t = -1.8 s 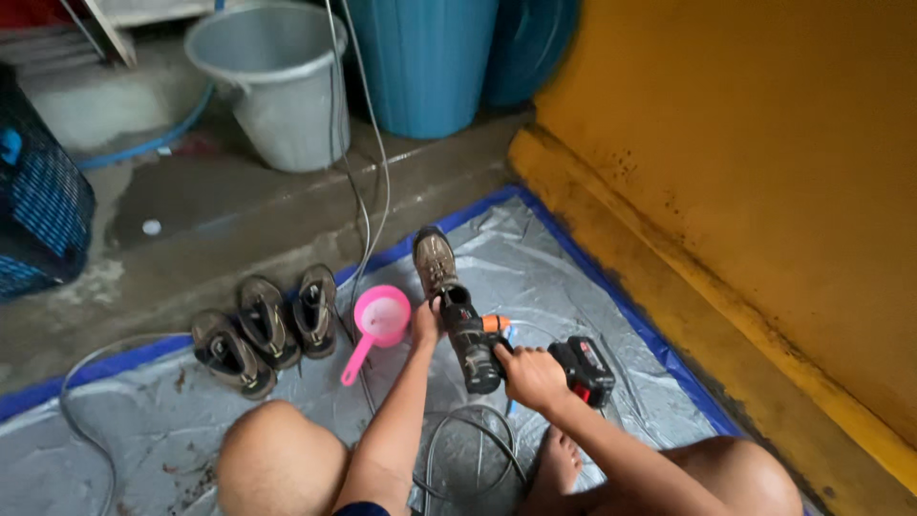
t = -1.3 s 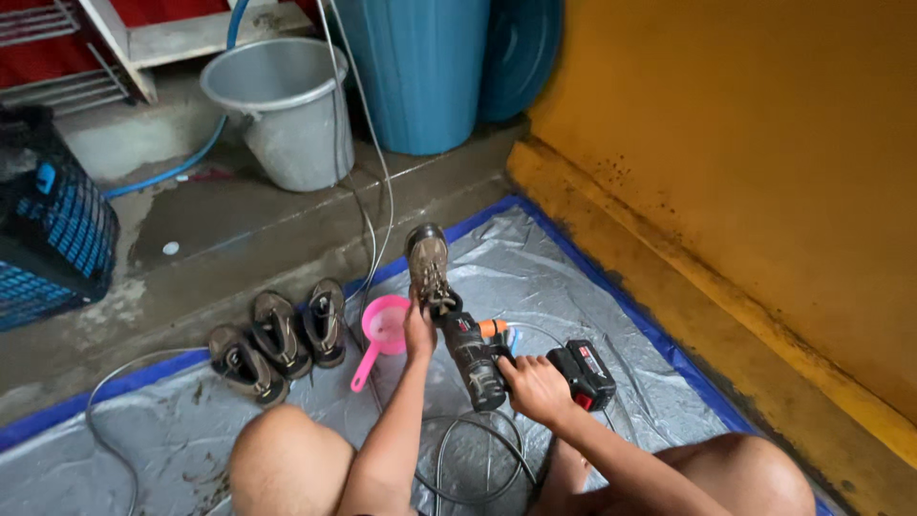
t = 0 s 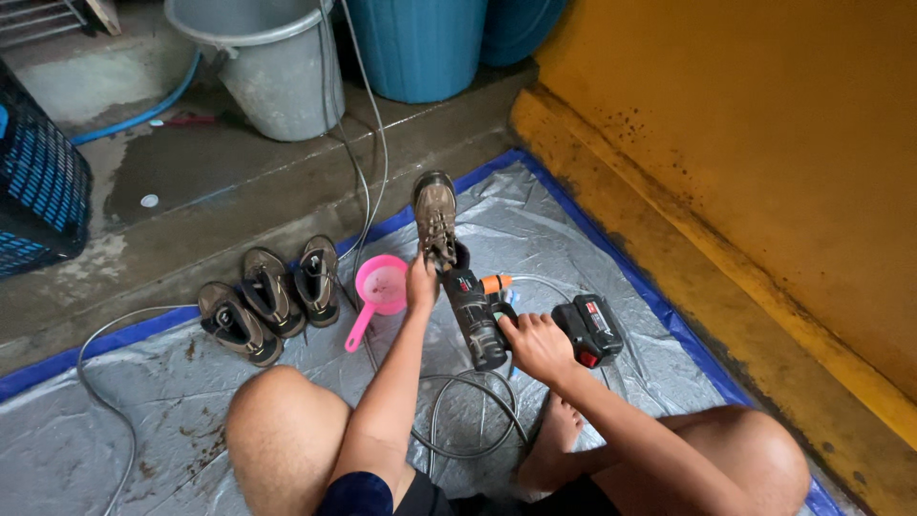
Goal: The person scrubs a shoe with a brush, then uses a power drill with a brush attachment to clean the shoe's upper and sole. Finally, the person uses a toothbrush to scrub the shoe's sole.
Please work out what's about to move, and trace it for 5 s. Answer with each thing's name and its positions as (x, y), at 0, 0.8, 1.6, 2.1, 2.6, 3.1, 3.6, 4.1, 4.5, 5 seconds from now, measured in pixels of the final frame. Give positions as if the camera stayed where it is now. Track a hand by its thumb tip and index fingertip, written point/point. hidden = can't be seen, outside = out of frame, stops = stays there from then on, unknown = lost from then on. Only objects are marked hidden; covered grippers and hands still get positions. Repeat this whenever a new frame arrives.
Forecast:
brown hiking boot: (436, 222) (440, 242) (445, 241) (448, 240) (447, 238) (454, 244) (461, 243) (451, 263) (452, 257) (443, 239)
black cordless drill-style power washer: (513, 324) (510, 327) (510, 308) (510, 288) (508, 287) (507, 294) (511, 317) (520, 335) (517, 321) (512, 285)
left hand: (430, 258)/(430, 247) (432, 273)/(438, 273) (436, 269)/(426, 250) (439, 273)/(429, 253) (436, 270)/(426, 249) (433, 270)/(429, 251) (446, 269)/(447, 262) (443, 278)/(446, 285) (443, 279)/(445, 285) (431, 277)/(428, 264)
right hand: (514, 345)/(506, 324) (507, 341)/(499, 325) (514, 323)/(497, 304) (515, 303)/(505, 292) (510, 303)/(497, 289) (505, 309)/(502, 289) (515, 332)/(503, 314) (522, 343)/(511, 330) (524, 336)/(510, 322) (522, 299)/(508, 280)

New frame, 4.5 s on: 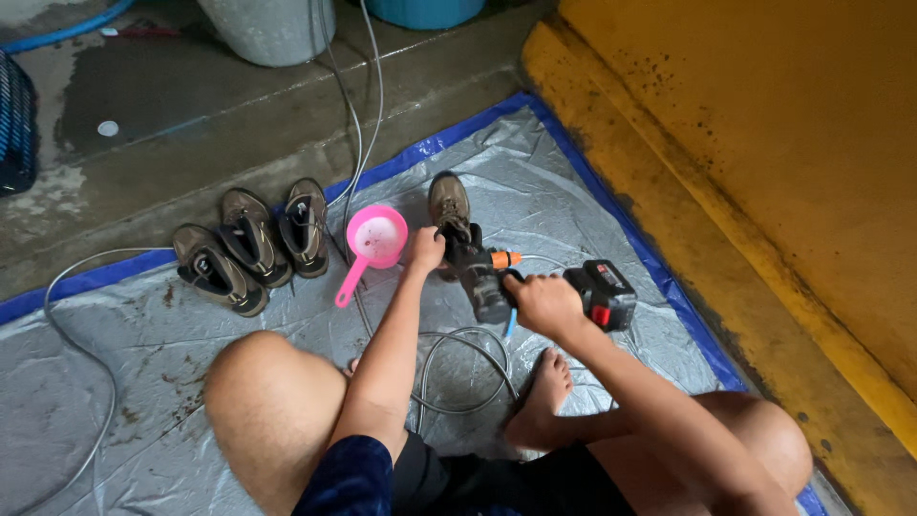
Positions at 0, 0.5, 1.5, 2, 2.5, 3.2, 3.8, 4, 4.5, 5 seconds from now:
brown hiking boot: (450, 211) (442, 192) (462, 212) (469, 219) (448, 249) (443, 242) (453, 248) stops
black cordless drill-style power washer: (519, 288) (519, 252) (526, 278) (529, 282) (510, 317) (545, 264) (585, 273) (593, 272) (609, 265) (589, 256)
left hand: (440, 235)/(442, 241) (427, 233)/(424, 218) (424, 224)/(424, 208) (441, 236)/(445, 233) (444, 258)/(438, 258) (438, 247)/(436, 255) (470, 269)/(469, 261) (470, 271)/(465, 257) (444, 253)/(443, 256) (421, 247)/(418, 248)
right hand: (526, 304)/(512, 288) (530, 268)/(514, 245) (534, 291)/(514, 272) (536, 296)/(520, 282) (506, 321)/(500, 311) (536, 286)/(533, 266) (578, 296)/(593, 283) (586, 298)/(603, 287) (596, 293)/(612, 283) (571, 282)/(581, 261)

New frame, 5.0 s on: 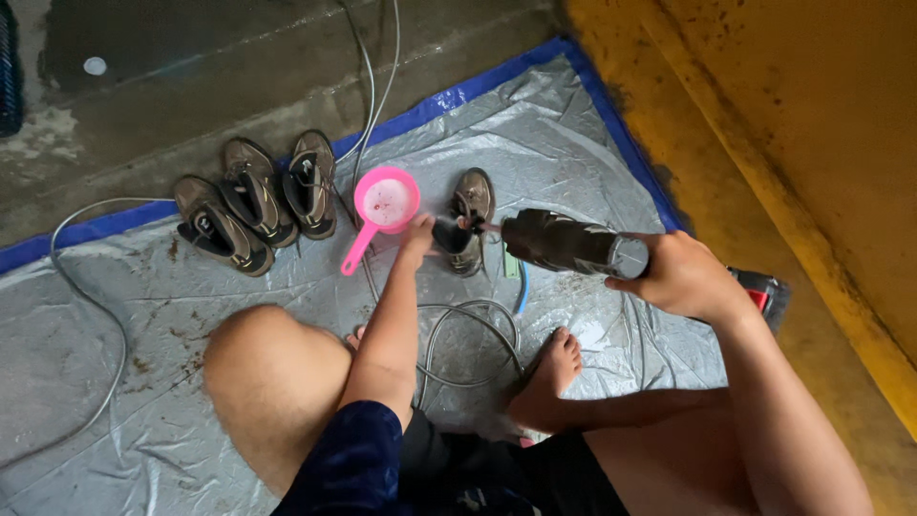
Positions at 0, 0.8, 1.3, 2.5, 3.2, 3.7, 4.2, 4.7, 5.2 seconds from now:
brown hiking boot: (468, 219) (472, 220) (469, 214) (442, 221) (441, 205) (439, 201) (448, 235) (450, 214) (462, 218)
black cordless drill-style power washer: (625, 255) (579, 255) (577, 251) (578, 256) (548, 241) (547, 240) (552, 241) (555, 244) (564, 222)
left hand: (435, 213)/(432, 212) (455, 216)/(457, 208) (453, 199)/(443, 232) (459, 218)/(418, 199) (449, 228)/(422, 190) (437, 234)/(418, 189) (458, 230)/(417, 182) (453, 222)/(453, 204) (458, 231)/(446, 223)
right hand: (602, 285)/(615, 258) (575, 283)/(567, 249) (583, 273)/(572, 242) (573, 282)/(579, 259) (534, 255)/(546, 241) (535, 256)/(546, 245) (539, 253)/(546, 256) (537, 256)/(547, 263) (545, 250)/(566, 245)

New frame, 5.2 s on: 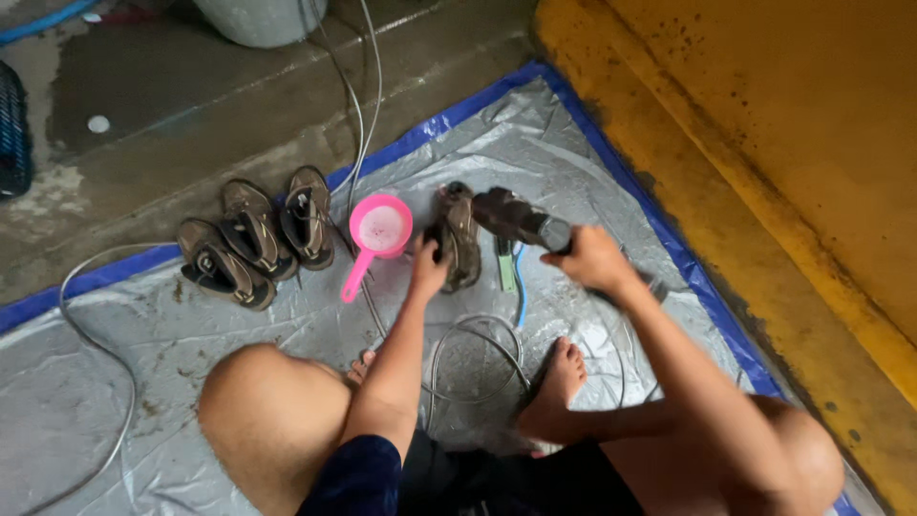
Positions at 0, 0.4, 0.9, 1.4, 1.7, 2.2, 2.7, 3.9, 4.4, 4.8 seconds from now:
black cordless drill-style power washer: (553, 235) (570, 269) (579, 272) (575, 267) (578, 271) (583, 268) (595, 277) (578, 251) (582, 254) (577, 249)
left hand: (452, 252)/(440, 246) (437, 254)/(424, 248) (430, 247)/(424, 249) (429, 252)/(429, 263) (432, 252)/(426, 263) (437, 259)/(427, 264) (438, 257)/(426, 261) (440, 254)/(425, 254) (437, 252)/(414, 246) (453, 248)/(429, 242)
right hand: (537, 263)/(558, 257) (575, 292)/(561, 257) (571, 305)/(572, 271) (570, 295)/(568, 267) (579, 301)/(579, 276) (580, 295)/(579, 271) (594, 305)/(606, 287) (575, 277)/(580, 254) (574, 282)/(579, 255) (575, 274)/(575, 243)

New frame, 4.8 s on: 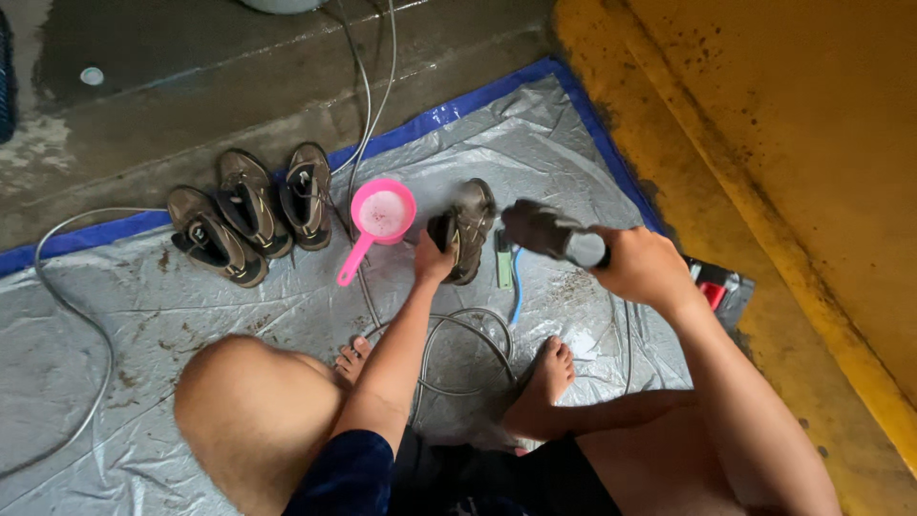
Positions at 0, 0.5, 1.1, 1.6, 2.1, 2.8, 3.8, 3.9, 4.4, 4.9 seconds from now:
brown hiking boot: (466, 231) (456, 234) (476, 254) (461, 219) stops
black cordless drill-style power washer: (589, 248) (605, 250) (632, 251) (621, 262) (584, 272) (569, 279) (576, 280) stops
left hand: (457, 240)/(433, 231) (434, 256)/(426, 224) (457, 243)/(465, 225) (448, 213)/(467, 192) (444, 279)/(453, 260) (458, 270)/(459, 252) (464, 272)/(450, 240) (471, 265)/(438, 245) (470, 265)/(437, 252) (470, 267)/(443, 243)
right hand: (585, 273)/(587, 242) (599, 274)/(615, 261) (619, 281)/(642, 273) (610, 290)/(618, 264) (589, 295)/(575, 265) (569, 298)/(571, 281) (580, 297)/(570, 269) stops

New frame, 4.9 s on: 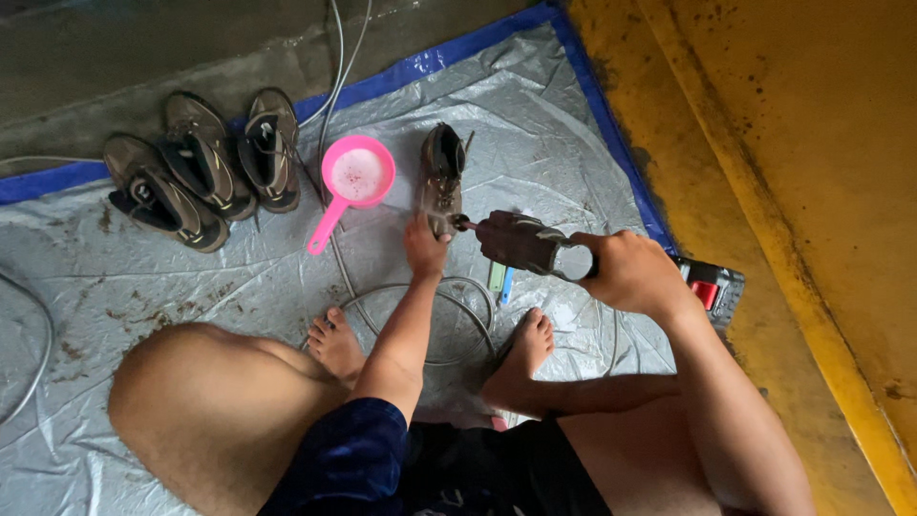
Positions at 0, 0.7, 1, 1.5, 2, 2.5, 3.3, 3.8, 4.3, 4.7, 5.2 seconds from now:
brown hiking boot: (441, 181) (441, 179) (442, 176) (425, 174) (424, 193) stops
black cordless drill-style power washer: (573, 258) (576, 251) (576, 252) (568, 251) (585, 246) (578, 254) (576, 246) (572, 248) (565, 247) (559, 236) (559, 227)
left hand: (451, 235)/(423, 208) (453, 231)/(417, 200) (453, 236)/(415, 199) (439, 229)/(418, 211) (433, 226)/(413, 228) (438, 236)/(406, 223) (428, 226)/(418, 227) (440, 238)/(420, 231) (432, 226)/(423, 200) (439, 227)/(423, 201) (448, 218)/(443, 191)
right hand: (577, 282)/(565, 248) (580, 277)/(573, 238) (575, 278)/(570, 239) (565, 281)/(558, 240) (577, 278)/(586, 247) (569, 286)/(588, 264) (562, 274)/(582, 255) (558, 280)/(586, 262) (555, 276)/(558, 236) (554, 267)/(553, 222) (558, 258)/(555, 218)

